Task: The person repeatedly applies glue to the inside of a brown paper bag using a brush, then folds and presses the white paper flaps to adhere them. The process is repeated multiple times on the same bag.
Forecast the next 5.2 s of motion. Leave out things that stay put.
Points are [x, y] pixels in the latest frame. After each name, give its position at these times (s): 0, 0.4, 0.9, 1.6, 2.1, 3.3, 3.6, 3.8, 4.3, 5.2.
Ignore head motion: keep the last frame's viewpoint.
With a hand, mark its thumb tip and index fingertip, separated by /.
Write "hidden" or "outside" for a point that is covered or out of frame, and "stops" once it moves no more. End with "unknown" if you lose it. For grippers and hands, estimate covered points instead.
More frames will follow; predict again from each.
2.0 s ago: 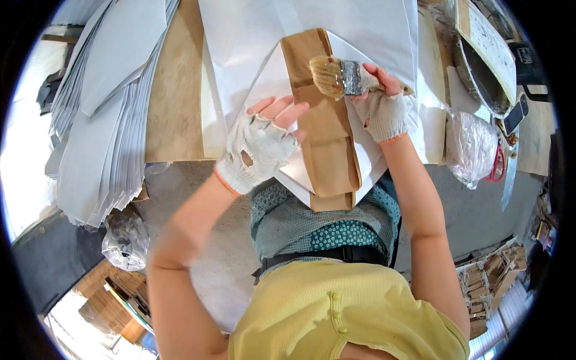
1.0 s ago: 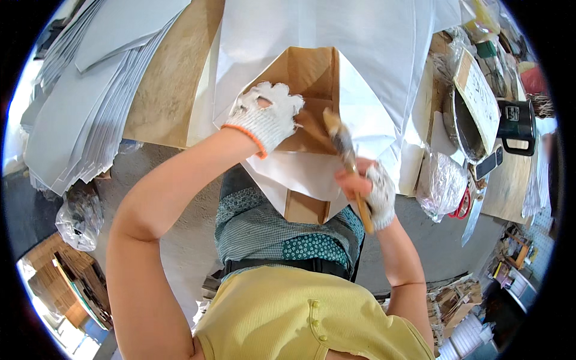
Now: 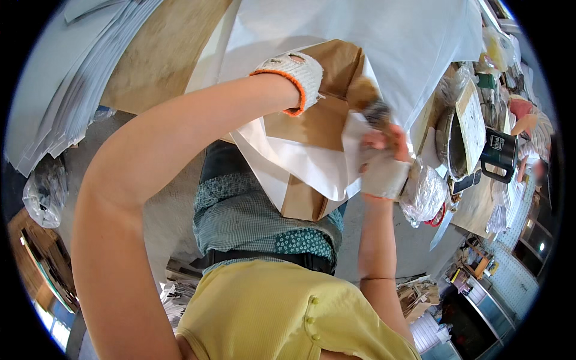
wooden-handled glue brush: [378, 117] [365, 109] [362, 98] [313, 176] [325, 193] [322, 81] [429, 155] [432, 200] [443, 192] [443, 192]
white paper bag with brown lining: [333, 72] [324, 75] [325, 68] [339, 74] [334, 80] [340, 44] [336, 51] [332, 58] [327, 65] [321, 84]
left hand: [303, 98]/[291, 86] [298, 91]/[298, 47] [328, 139]/[313, 84] [292, 81]/[314, 44] [287, 72]/[303, 46] [271, 114]/[274, 83] [271, 113]/[276, 82] [270, 107]/[270, 75] [266, 93]/[264, 74] [267, 165]/[278, 145]
right hand: [403, 139]/[389, 128] [357, 129]/[355, 116] [371, 127]/[360, 105] [317, 196]/[314, 186] [327, 209]/[325, 207] [313, 84]/[324, 85] [431, 142]/[442, 127] [440, 202]/[445, 188] [375, 113]/[374, 100] [348, 158]/[354, 153]

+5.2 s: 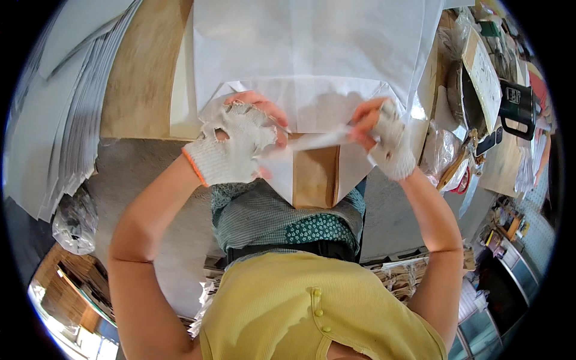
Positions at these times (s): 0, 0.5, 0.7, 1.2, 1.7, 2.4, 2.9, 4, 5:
white paper bag with brown lining: [308, 63] [309, 57] [300, 54] [314, 45] outside outside stops
white paper bag with brown lining: [315, 175] [315, 175] [315, 175] [315, 175] [315, 175] [324, 22] [318, 46] [355, 47] [332, 43]
left hand: [268, 159]/[274, 137] [282, 89]/[274, 77] [336, 117]/[336, 83] [268, 131]/[272, 91] [115, 22]/[122, 23] [279, 88]/[277, 69] [281, 149]/[288, 95] [310, 66]/[309, 57] [323, 47]/[310, 51]
right hand: [352, 136]/[357, 131] [344, 91]/[354, 89] [343, 88]/[352, 82] [349, 117]/[354, 83] [409, 92]/[414, 85] [377, 100]/[375, 78] [334, 151]/[339, 100] [300, 118]/[306, 106] [329, 151]/[331, 148]

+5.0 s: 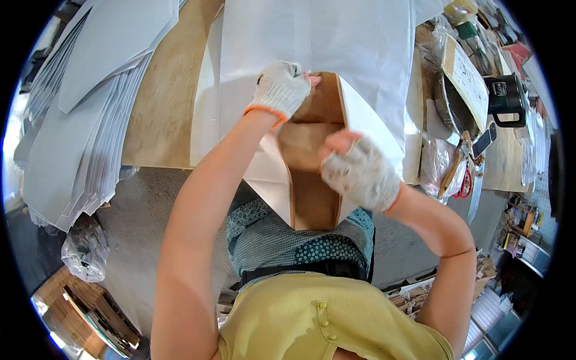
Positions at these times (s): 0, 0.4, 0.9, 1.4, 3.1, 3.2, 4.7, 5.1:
wooden-handled glue brush: [455, 164] [455, 164] [455, 164] [455, 164] [466, 133] [467, 134] [377, 159] [402, 85]
white paper bag with brown lining: [315, 76] [313, 81] [310, 97] [309, 104] [323, 53] [324, 54] [319, 92] [318, 82]
left hand: [314, 81]/[304, 86] [293, 147]/[289, 137] [263, 158]/[257, 147] [259, 169]/[287, 133] [264, 168]/[272, 152] [266, 168]/[275, 152] [301, 113]/[292, 107] [299, 107]/[297, 96]
right hand: [329, 171]/[329, 168] [352, 155]/[355, 150] [379, 140]/[374, 119] [372, 175]/[368, 164] [473, 126]/[469, 127] [473, 128]/[469, 128] [368, 159]/[372, 158] [417, 93]/[404, 80]

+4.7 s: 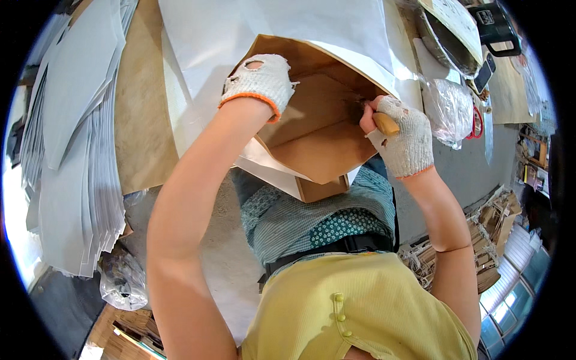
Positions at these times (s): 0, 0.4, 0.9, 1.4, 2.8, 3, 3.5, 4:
wooden-handled glue brush: [376, 117] [385, 28] [295, 42] [331, 71] [300, 139] [293, 134] [337, 56] [303, 70]
white paper bag with brown lining: [292, 58] [287, 49] [281, 65] [274, 49] [274, 42] [278, 39] [278, 40] [275, 48]
left hand: [282, 86]/[272, 82] [278, 80]/[273, 69] [306, 96]/[261, 63] [265, 126]/[241, 91] [261, 87]/[250, 86] [268, 82]/[259, 82] [276, 85]/[262, 82] [275, 116]/[266, 95]
right hand: [367, 118]/[371, 116] [404, 34]/[386, 23] [322, 35]/[304, 32] [353, 64]/[327, 64] [327, 143]/[308, 136] [311, 125]/[293, 115] [384, 61]/[366, 53] [321, 84]/[313, 75]

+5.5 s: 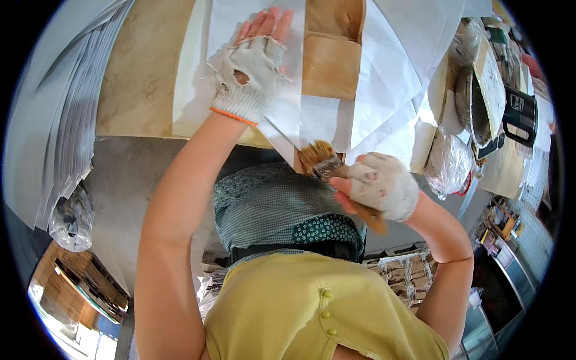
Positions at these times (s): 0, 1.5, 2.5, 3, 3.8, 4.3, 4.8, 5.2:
wooden-handled glue brush: [337, 173] [320, 70] [471, 163] stops
white paper bag with brown lining: [333, 49] outside [345, 36] [340, 59] [338, 43] [351, 53] [404, 62] hidden
left hand: [277, 55]/[292, 13] [270, 94]/[270, 69] [253, 77]/[257, 56] [266, 139]/[285, 125] [287, 89]/[280, 84] [328, 137]/[334, 95] [272, 139]/[275, 96] [250, 78]/[260, 45]
right hand: [344, 192]/[345, 186] [312, 65]/[317, 57] [385, 78]/[384, 64] [383, 133]/[370, 104] [361, 95]/[368, 92] [350, 106]/[359, 96] [352, 133]/[367, 101] [415, 97]/[414, 90]

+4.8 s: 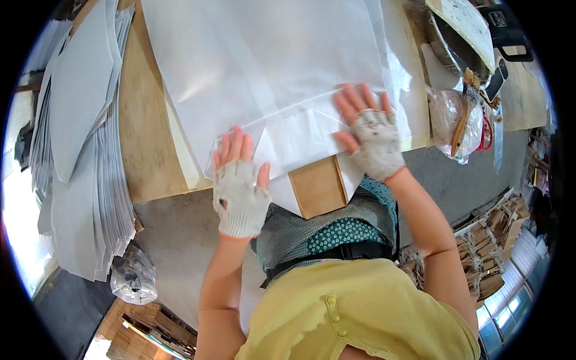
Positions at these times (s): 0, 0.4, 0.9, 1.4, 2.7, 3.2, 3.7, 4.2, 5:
white paper bag with brown lining: [275, 72] hidden [33, 132] [69, 112] stops
white paper bag with brown lining: [318, 186] [318, 186] [318, 186] [271, 55] [281, 62] [272, 59] [278, 69] [279, 71] [293, 85]
left hand: [265, 169]/[250, 134] [212, 135]/[211, 104] [72, 139]/[74, 137] [275, 154]/[271, 126] [239, 108]/[234, 96] [287, 98]/[270, 107] [277, 65]/[266, 74] [275, 143]/[264, 140] [268, 165]/[269, 148]
right hand: [338, 134]/[335, 99] [387, 69]/[386, 61] [379, 67]/[380, 43] [366, 124]/[345, 108] [263, 139]/[263, 125] [326, 106]/[313, 91] [326, 161]/[324, 156] [352, 140]/[349, 129] [367, 119]/[369, 110]

